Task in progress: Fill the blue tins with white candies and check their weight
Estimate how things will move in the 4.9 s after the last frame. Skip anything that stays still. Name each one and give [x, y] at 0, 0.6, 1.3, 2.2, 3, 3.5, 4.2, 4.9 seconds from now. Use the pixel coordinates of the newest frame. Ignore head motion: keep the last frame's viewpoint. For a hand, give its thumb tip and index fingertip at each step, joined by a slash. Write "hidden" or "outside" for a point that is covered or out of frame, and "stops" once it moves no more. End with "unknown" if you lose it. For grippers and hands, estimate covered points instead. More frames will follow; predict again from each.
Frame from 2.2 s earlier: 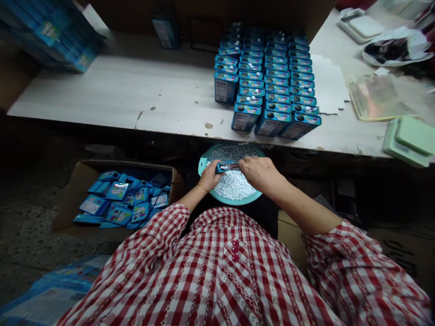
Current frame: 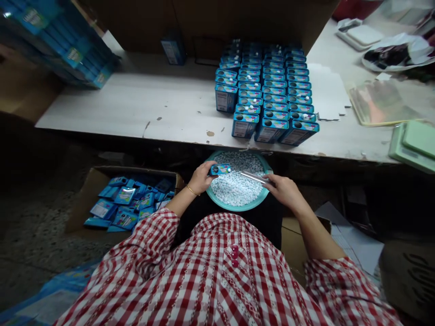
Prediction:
narrow metal scoop: [254, 177] [245, 183] [237, 173] [253, 186] [244, 189] [240, 185] [238, 183] [240, 176]
blue candy tin: [220, 170] [226, 163] [223, 173] [224, 106] stops
blue candy tin: hidden hidden hidden hidden [157, 203] [152, 202] [194, 188] [218, 173]
left hand: [217, 176]/[219, 165] [226, 170]/[222, 158] [222, 179]/[222, 169] [219, 112]/[211, 95] [163, 197]/[158, 194] [157, 199]/[147, 192] [181, 180]/[190, 181] [205, 166]/[214, 166]
right hand: [266, 185]/[264, 179] [253, 188]/[251, 185] [249, 180]/[247, 177] [262, 193]/[258, 189] [248, 194]/[252, 190] [243, 190]/[248, 185] [243, 186]/[238, 182] [249, 182]/[247, 176]

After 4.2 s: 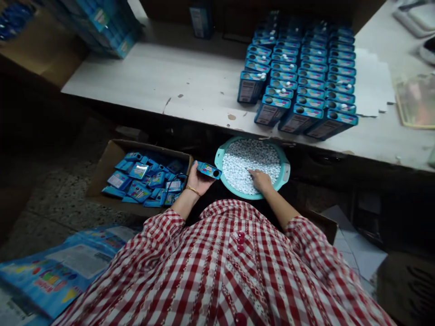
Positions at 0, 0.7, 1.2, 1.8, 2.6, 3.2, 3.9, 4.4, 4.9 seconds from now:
narrow metal scoop: [250, 173] [258, 164] [256, 162] [267, 163] [253, 166] [255, 162] [252, 171] [256, 166] [254, 163]
blue candy tin: [209, 170] [234, 159] [234, 158] [233, 157] [226, 156] [239, 162] [238, 164] [226, 156] [239, 164]
left hand: [198, 161]/[206, 163] [222, 150]/[230, 151] unknown
right hand: [255, 176]/[251, 172] [268, 171]/[265, 165] [260, 166]/[260, 166] [277, 169]/[277, 166] [261, 172]/[259, 167] [263, 169]/[263, 163] [256, 175]/[255, 172] [264, 173]/[262, 167] [261, 169]/[262, 163]

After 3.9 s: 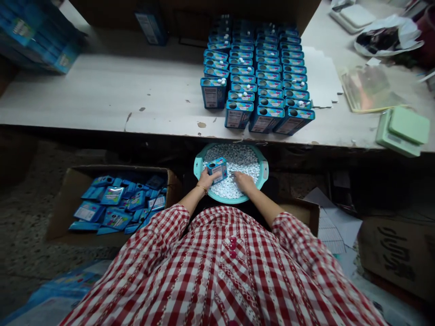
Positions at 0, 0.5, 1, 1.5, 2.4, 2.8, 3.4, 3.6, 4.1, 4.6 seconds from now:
narrow metal scoop: [233, 175] [235, 169] [230, 169] [244, 174] [238, 169] [230, 170] [232, 173] stops
blue candy tin: [217, 170] [203, 166] [218, 171] [214, 169] [216, 170] [219, 171] [215, 173] [217, 176] [204, 170] [219, 173]
left hand: [222, 173]/[217, 167] [209, 172]/[203, 165] [219, 176]/[219, 166] [219, 172]/[213, 166] [219, 176]/[216, 165] [218, 177]/[220, 166] [219, 178]/[217, 167] [220, 181]/[218, 169] [207, 176]/[201, 167] [219, 176]/[218, 166]
right hand: [238, 178]/[236, 175] [243, 176]/[241, 170] [237, 174]/[238, 168] [250, 176]/[250, 175] [246, 174]/[242, 167] [239, 174]/[239, 172] [242, 179]/[242, 175] [246, 178]/[242, 172] [234, 180]/[233, 176] [240, 178]/[238, 174]

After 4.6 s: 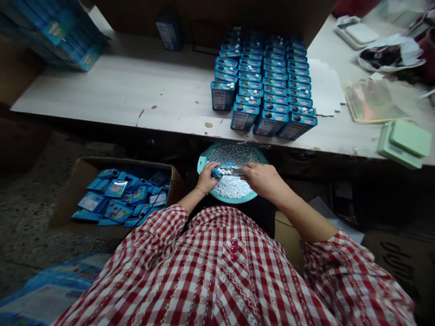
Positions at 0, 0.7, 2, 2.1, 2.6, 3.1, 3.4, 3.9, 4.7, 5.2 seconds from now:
narrow metal scoop: [235, 171] [255, 173] [236, 179] [235, 179] [250, 177] [227, 171] [231, 166] [236, 168] [249, 168] [245, 174]
blue candy tin: [222, 171] [223, 107] [223, 103] stops
blue candy tin: hidden hidden [144, 200] [144, 192] [193, 212] [190, 180] [199, 165] [220, 169] [208, 161] [214, 162]
left hand: [222, 174]/[221, 165] [221, 114]/[215, 101] [142, 196]/[142, 196] [137, 191]/[141, 190] [189, 224]/[197, 203] [195, 183]/[191, 177] [205, 171]/[200, 163] [223, 175]/[222, 164] [214, 168]/[210, 158] [216, 169]/[212, 158]
right hand: [243, 176]/[241, 172] [265, 182]/[261, 177] [237, 184]/[243, 180] [238, 184]/[243, 180] [257, 183]/[257, 179] [226, 174]/[225, 170] [238, 174]/[234, 168] [246, 172]/[242, 168] [259, 173]/[256, 169] [254, 179]/[251, 175]

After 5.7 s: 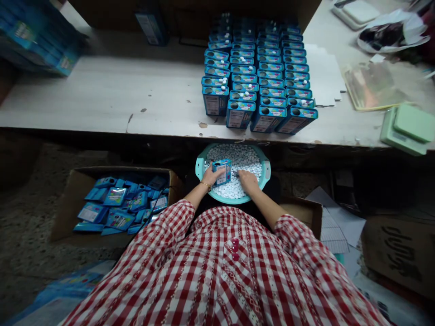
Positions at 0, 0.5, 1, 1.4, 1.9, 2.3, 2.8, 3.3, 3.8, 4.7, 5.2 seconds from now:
narrow metal scoop: [237, 174] [236, 169] [236, 168] [240, 166] [235, 171] [241, 165] [234, 169] [247, 174] [232, 170] [230, 170] [233, 174]
blue candy tin: [222, 171] [208, 167] [223, 168] [221, 166] [221, 170] [211, 166] [222, 169] [216, 167] [208, 167] [221, 169] [212, 170]
left hand: [225, 169]/[221, 165] [213, 173]/[208, 164] [225, 173]/[224, 163] [224, 173]/[221, 163] [224, 172]/[221, 167] [216, 172]/[211, 163] [224, 174]/[223, 164] [220, 171]/[215, 165] [211, 171]/[208, 164] [223, 174]/[222, 164] [216, 173]/[212, 163]
right hand: [241, 176]/[239, 174] [244, 174]/[241, 169] [245, 173]/[244, 169] [253, 170]/[252, 169] [235, 175]/[232, 170] [250, 173]/[247, 167] [243, 174]/[242, 171] [255, 176]/[253, 174] [237, 174]/[235, 169] [243, 171]/[240, 172] [234, 178]/[232, 175]

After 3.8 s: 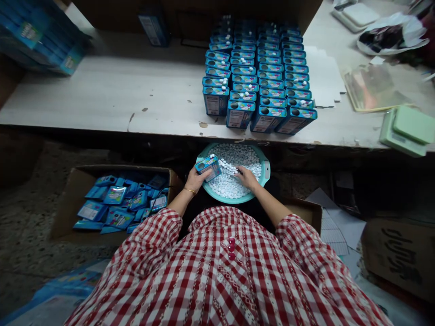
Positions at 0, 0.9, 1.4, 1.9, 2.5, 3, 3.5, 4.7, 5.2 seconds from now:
narrow metal scoop: [232, 169] [229, 169] [233, 174] [233, 170] [246, 171] [247, 175] [247, 178] [232, 172] [241, 177]
blue candy tin: [208, 167] [220, 168] [212, 169] [217, 168] [219, 168] [215, 165] [209, 132] [216, 105] [216, 105]
left hand: [211, 170]/[208, 163] [222, 174]/[221, 163] [215, 173]/[211, 163] [219, 173]/[217, 162] [222, 173]/[218, 163] [216, 170]/[215, 160] [213, 140]/[206, 127] [132, 182]/[121, 181] unknown
right hand: [237, 173]/[234, 169] [242, 170]/[239, 171] [234, 178]/[232, 175] [244, 176]/[239, 171] [258, 179]/[253, 172] [257, 180]/[253, 175] [256, 183]/[252, 178] [237, 180]/[239, 175] [243, 184]/[249, 180]

